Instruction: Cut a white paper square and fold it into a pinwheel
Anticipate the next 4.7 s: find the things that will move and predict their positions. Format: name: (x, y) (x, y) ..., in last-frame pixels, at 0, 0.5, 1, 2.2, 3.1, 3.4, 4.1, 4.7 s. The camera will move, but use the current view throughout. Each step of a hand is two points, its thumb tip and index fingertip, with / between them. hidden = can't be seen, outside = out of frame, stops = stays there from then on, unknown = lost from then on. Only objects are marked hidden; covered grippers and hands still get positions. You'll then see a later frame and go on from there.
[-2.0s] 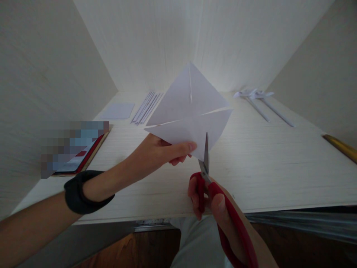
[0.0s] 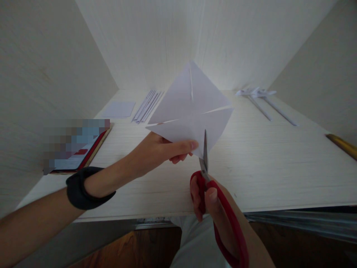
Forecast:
right hand: (201, 185)/(190, 200) (204, 185)/(194, 202) (202, 183)/(197, 203) (201, 180)/(197, 202) (196, 177)/(196, 200) (195, 178)/(197, 199) (193, 179)/(197, 201) (195, 178)/(197, 196)

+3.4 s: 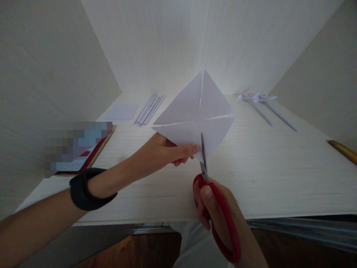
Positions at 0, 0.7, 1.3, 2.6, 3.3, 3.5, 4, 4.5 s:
white paper square with diagonal slits: (198, 119) (199, 119) (200, 122) (201, 121) (203, 122) (200, 122) (204, 128) (204, 127)
right hand: (198, 182)/(198, 204) (196, 183)/(199, 206) (198, 182)/(199, 201) (194, 179)/(195, 199) (192, 182)/(199, 201) (189, 183)/(199, 202) (192, 182)/(201, 200) (197, 176)/(200, 199)

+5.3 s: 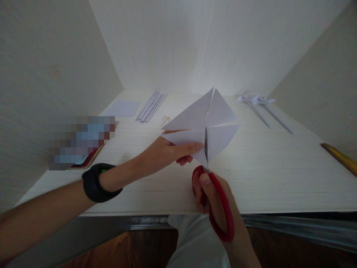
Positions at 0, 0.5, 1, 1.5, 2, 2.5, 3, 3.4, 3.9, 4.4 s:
left hand: (202, 146)/(191, 155) (201, 147)/(191, 156) (200, 141)/(190, 153) (202, 143)/(190, 156) (201, 144)/(191, 158) (202, 146)/(194, 159) (198, 133)/(189, 149) stops
right hand: (199, 169)/(198, 193) (195, 170)/(199, 192) (195, 171)/(198, 192) (197, 174)/(199, 197) (198, 173)/(197, 192) (203, 171)/(186, 183) (200, 170)/(197, 190) (202, 171)/(196, 190) (202, 172)/(193, 188) (202, 172)/(199, 190)

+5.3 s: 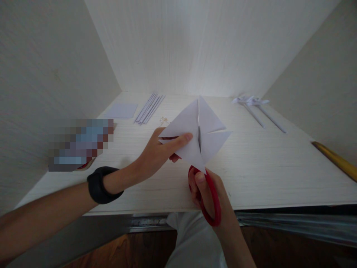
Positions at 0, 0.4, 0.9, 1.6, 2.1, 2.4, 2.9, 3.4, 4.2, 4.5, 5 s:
white paper square with diagonal slits: (197, 132) (197, 132) (197, 133) (189, 120) (178, 119) (178, 133) (188, 160) (187, 164) stops
red-handled scissors: (202, 172) (202, 172) (202, 173) (203, 174) (210, 176) (224, 170) (241, 159) (220, 162) stops
left hand: (192, 135)/(184, 148) (193, 135)/(184, 148) (193, 134)/(185, 149) (182, 122)/(175, 141) (173, 121)/(171, 133) (174, 133)/(175, 134) (184, 158)/(181, 157) (187, 158)/(187, 153) (189, 160)/(189, 158) (189, 164)/(189, 156) (190, 163)/(188, 154)
right hand: (195, 170)/(193, 188) (195, 168)/(193, 188) (194, 170)/(193, 189) (197, 172)/(194, 187) (210, 177)/(198, 196) (228, 166)/(209, 187) (221, 162)/(220, 164) (198, 167)/(206, 170) (197, 171)/(203, 170) (200, 168)/(204, 171) (198, 170)/(204, 173)

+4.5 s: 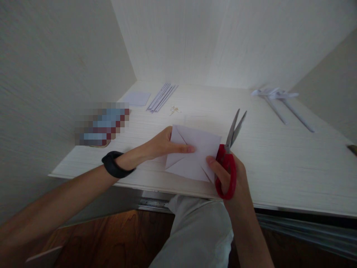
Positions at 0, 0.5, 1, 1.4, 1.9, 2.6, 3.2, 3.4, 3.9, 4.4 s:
red-handled scissors: (227, 153) (225, 153) (232, 151) (233, 151) (232, 149) (233, 149) (234, 150) (236, 150) (237, 148) (233, 146)
right hand: (205, 156)/(210, 160) (204, 157)/(210, 161) (212, 152)/(217, 162) (212, 151)/(214, 155) (211, 153)/(213, 159) (213, 153)/(215, 160) (211, 153)/(214, 157) (215, 151)/(216, 156) (217, 153)/(216, 148) (214, 149)/(215, 147)

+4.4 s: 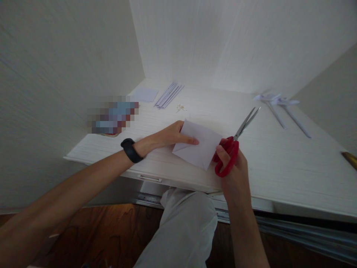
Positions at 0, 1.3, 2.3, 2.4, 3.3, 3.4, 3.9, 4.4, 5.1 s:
white paper square with diagonal slits: (197, 144) (193, 132) (190, 132) (189, 127) (181, 132) (181, 132) (180, 136) (178, 139) (176, 139)
red-handled scissors: (234, 141) (218, 138) (213, 142) stops
left hand: (199, 145)/(200, 139) (197, 130)/(193, 127) (193, 131)/(192, 123) (192, 127)/(191, 120) (187, 122)/(187, 121) (187, 121)/(186, 120) (185, 127)/(185, 130) stops
right hand: (216, 144)/(217, 143) (212, 139)/(220, 137) (216, 113)/(209, 116) (208, 110)/(205, 112) (191, 120)/(192, 120) (192, 120)/(194, 121) (190, 124)/(194, 126) (189, 125)/(195, 128) (188, 126)/(191, 128)

